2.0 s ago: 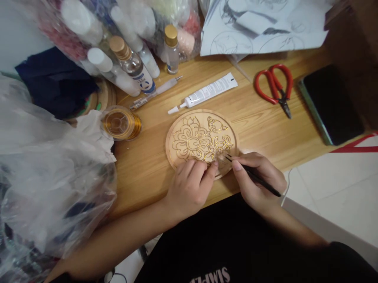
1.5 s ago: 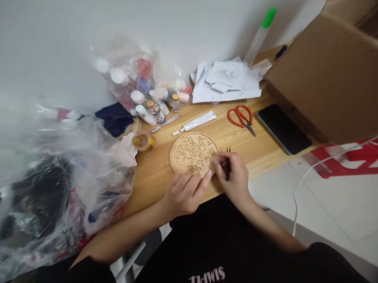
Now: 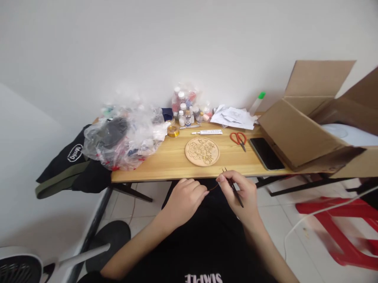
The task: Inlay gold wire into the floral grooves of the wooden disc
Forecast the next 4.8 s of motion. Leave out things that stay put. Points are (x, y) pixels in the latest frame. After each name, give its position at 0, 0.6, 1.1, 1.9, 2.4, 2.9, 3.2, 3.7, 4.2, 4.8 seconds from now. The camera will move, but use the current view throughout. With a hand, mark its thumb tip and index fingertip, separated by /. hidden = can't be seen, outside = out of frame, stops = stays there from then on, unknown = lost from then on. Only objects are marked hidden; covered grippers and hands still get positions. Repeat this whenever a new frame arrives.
black tweezers: (234, 189) (233, 182) (234, 185) (231, 169) (225, 165) (235, 164) (238, 162) (235, 159) (230, 150) (225, 155)
thin gold wire strand: (213, 188) (219, 197) (221, 191) (225, 185) (223, 176) (224, 157) (227, 154) (224, 152) (218, 145) (215, 146)
left hand: (208, 191)/(207, 196) (216, 200)/(219, 207) (220, 199)/(224, 202) (217, 160)/(214, 161) (211, 155)/(208, 159) (208, 157)/(205, 143) (197, 162)/(191, 142) (198, 177)/(195, 156) (192, 149)/(186, 138) (183, 145)/(181, 139)
right hand: (220, 179)/(219, 182) (219, 177)/(217, 182) (219, 177)/(218, 180) (215, 166)/(215, 169) (215, 162)/(212, 163) (226, 158)/(224, 161) (228, 157)/(228, 161) (226, 154)/(225, 158) (220, 145)/(220, 148) (217, 148)/(215, 150)

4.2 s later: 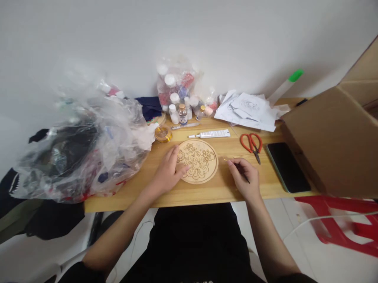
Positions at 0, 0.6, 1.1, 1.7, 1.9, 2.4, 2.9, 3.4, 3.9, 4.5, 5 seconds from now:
round wooden disc with floral pattern: (197, 161) (194, 170) stops
black tweezers: (242, 171) (235, 184) (230, 181) (228, 160) (225, 156) (221, 155) (220, 156) (218, 156) (211, 160) (213, 160) (212, 162)
thin gold wire strand: (225, 160) (221, 168) (216, 165) (215, 153) (210, 152) (207, 151) (205, 152) stops
left hand: (188, 168)/(180, 147) (175, 164)/(173, 152) (179, 163)/(175, 153) (187, 158)/(192, 152) (190, 155)/(195, 149) (188, 157)/(194, 152) (189, 159)/(197, 152) (189, 159)/(197, 152) (190, 159)/(196, 153) (188, 158)/(195, 151) (188, 157)/(193, 153)
right hand: (228, 163)/(227, 165) (224, 173)/(221, 173) (219, 171)/(218, 171) (217, 157)/(217, 159) (213, 153)/(213, 158) (207, 152)/(209, 155) (206, 153)/(209, 156) (209, 152)/(206, 152) (211, 151)/(207, 155) (211, 151)/(208, 154) (208, 154)/(208, 156)

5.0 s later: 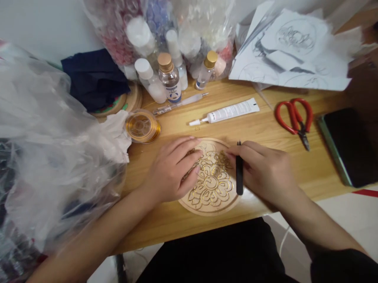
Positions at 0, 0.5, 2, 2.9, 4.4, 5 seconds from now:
black tweezers: (239, 168) (237, 170) (237, 169) (235, 169) (305, 157) (233, 157)
thin gold wire strand: (220, 153) (218, 154) (217, 154) (216, 153) (228, 155) (206, 154)
right hand: (230, 154)/(229, 155) (227, 155)/(225, 156) (229, 154)/(225, 155) (228, 154)/(224, 154) (292, 131)/(247, 134) (213, 162)/(206, 155)

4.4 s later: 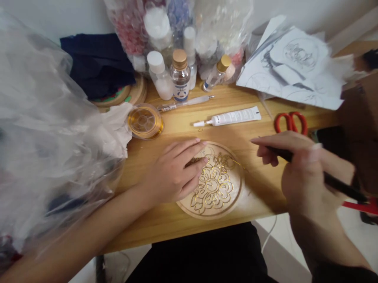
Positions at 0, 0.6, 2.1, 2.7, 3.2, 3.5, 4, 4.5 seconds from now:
round wooden disc with floral pattern: (210, 180) (210, 180) (210, 180) (210, 180) (210, 180) (213, 181) (221, 185) (222, 181)
black tweezers: (310, 169) (237, 162) (231, 162) (239, 156) (252, 139) (284, 128) (333, 221) (230, 190)
thin gold wire strand: (230, 160) (209, 157) (206, 158) (209, 155) (225, 157) (229, 161) hidden hidden
left hand: (198, 170)/(208, 162) (200, 171)/(206, 161) (200, 171)/(203, 163) (200, 171)/(206, 161) (199, 172)/(208, 162) (208, 179)/(209, 164) (227, 201)/(208, 175) (218, 200)/(207, 176)
right hand: (300, 143)/(254, 141) (215, 165)/(209, 158) (209, 161)/(208, 161) (212, 154)/(213, 155) (224, 137)/(227, 141) (246, 122)/(251, 127) (264, 199)/(271, 188) (212, 184)/(207, 178)

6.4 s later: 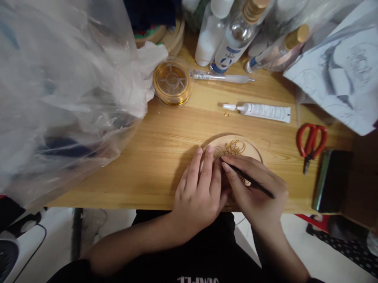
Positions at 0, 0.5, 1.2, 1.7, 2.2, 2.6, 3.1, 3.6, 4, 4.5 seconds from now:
round wooden disc with floral pattern: (229, 171) (229, 171) (229, 171) (229, 171) (231, 176) (230, 186) (229, 181) (238, 182) stops
black tweezers: (246, 177) (249, 176) (247, 176) (246, 179) (284, 157) (305, 194) (252, 159) (247, 157) (246, 155) (254, 154)
thin gold wire strand: (264, 155) (256, 142) (231, 137) (217, 136) (216, 134) (252, 139) (233, 142) (230, 142) stops
left hand: (230, 188)/(218, 160) (228, 188)/(219, 160) (231, 188)/(218, 160) (229, 187)/(219, 161) (226, 186)/(222, 161) (211, 188)/(225, 164) (212, 182)/(226, 164) (215, 182)/(228, 161) (217, 185)/(226, 163) (216, 189)/(224, 161)
right hand: (228, 169)/(223, 162) (227, 168)/(225, 162) (231, 171)/(221, 164) (236, 175)/(222, 171) (260, 148)/(258, 142) (278, 177)/(275, 167) (244, 148)/(235, 145) (242, 143)/(235, 146) (241, 143)/(232, 143) (250, 145)/(235, 144)

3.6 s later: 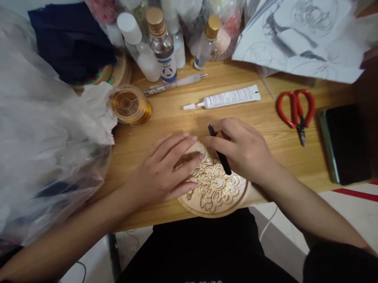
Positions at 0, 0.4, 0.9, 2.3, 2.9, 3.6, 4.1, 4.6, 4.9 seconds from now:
left hand: (197, 183)/(202, 159) (199, 186)/(203, 161) (201, 190)/(200, 160) (200, 191)/(202, 159) (199, 190)/(201, 158) (199, 192)/(201, 157) (200, 192)/(202, 162) (200, 195)/(203, 161) (201, 197)/(202, 163)
right hand: (208, 138)/(207, 142) (206, 138)/(203, 140) (212, 137)/(198, 141) (204, 148)/(198, 143) stops

